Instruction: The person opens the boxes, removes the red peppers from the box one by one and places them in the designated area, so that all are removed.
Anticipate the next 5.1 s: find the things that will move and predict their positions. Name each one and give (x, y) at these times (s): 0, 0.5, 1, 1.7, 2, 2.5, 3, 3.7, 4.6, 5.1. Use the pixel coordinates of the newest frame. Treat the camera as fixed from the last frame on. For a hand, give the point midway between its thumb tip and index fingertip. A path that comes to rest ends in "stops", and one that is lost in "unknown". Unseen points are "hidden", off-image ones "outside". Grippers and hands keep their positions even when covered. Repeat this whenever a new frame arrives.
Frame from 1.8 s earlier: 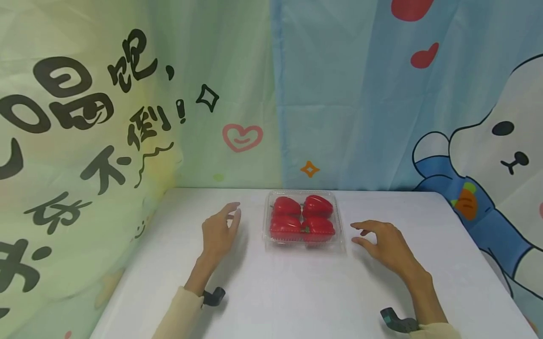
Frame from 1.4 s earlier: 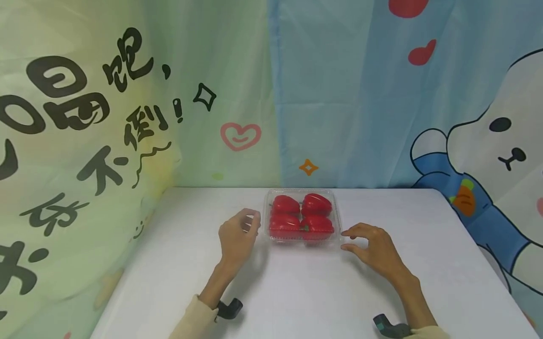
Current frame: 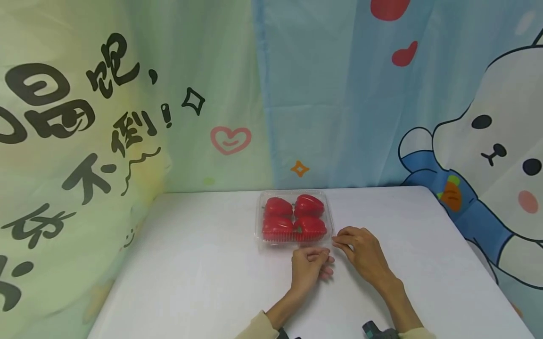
left hand: (337, 251) (340, 243) (342, 242) (342, 241) (343, 241) (343, 240) (343, 240) (340, 239) (338, 243) (317, 245)
right hand: (342, 241) (344, 239) (344, 238) (346, 237) (345, 237) (347, 237) (337, 229) (344, 201) (344, 176) (343, 174)

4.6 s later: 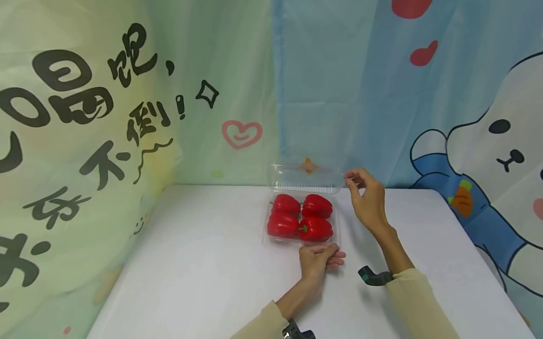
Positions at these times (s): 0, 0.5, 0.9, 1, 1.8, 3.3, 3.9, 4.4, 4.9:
clear plastic clamshell box: (301, 210) (303, 210) (303, 209) (302, 209) (302, 213) (301, 237) stops
left hand: (345, 243) (325, 244) (265, 218) (265, 219) (272, 234) (270, 257) (268, 257) (262, 228) unknown
right hand: (354, 177) (354, 175) (354, 175) (353, 173) (350, 172) (338, 193) (338, 196) (346, 198) (349, 197)

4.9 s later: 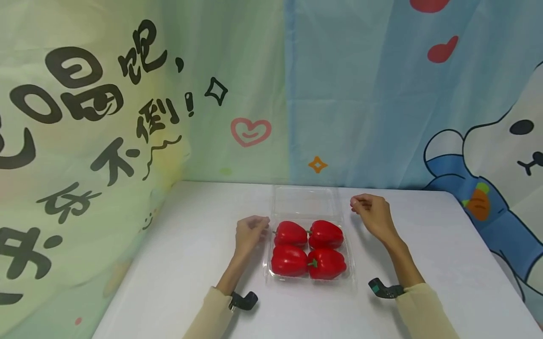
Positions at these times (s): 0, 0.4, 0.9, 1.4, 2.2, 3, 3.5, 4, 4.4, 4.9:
right hand: (359, 199) (358, 204) (354, 219) (346, 237) (338, 253) stops

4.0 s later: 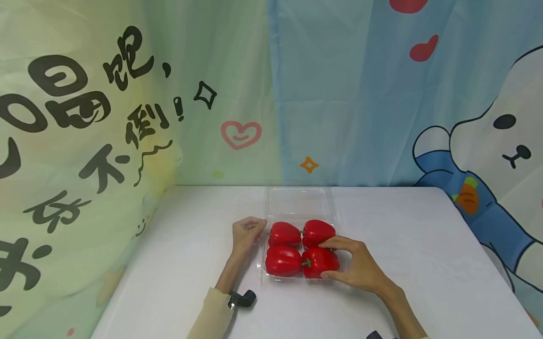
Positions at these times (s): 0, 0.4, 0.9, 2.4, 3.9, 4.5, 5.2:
red bell pepper: (321, 263) (320, 262) (321, 260) (322, 259) (325, 257) (329, 254) (336, 244)
right hand: (328, 257) (327, 256) (328, 254) (330, 251) (333, 248) (338, 245) (346, 237)

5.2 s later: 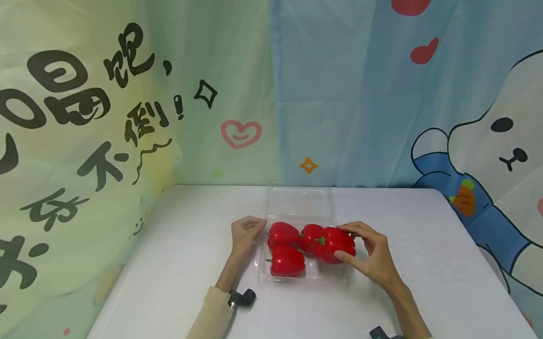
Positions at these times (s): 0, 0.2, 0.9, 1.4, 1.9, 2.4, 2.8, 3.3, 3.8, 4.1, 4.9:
red bell pepper: (335, 245) (338, 243) (346, 237) (352, 234) (357, 231) (361, 229) (363, 228) (366, 227) (368, 224) (368, 223) (363, 216)
right hand: (345, 238) (348, 235) (356, 231) (362, 227) (368, 224) (371, 222) (374, 220) (376, 219) (379, 216) (380, 214) (377, 206)

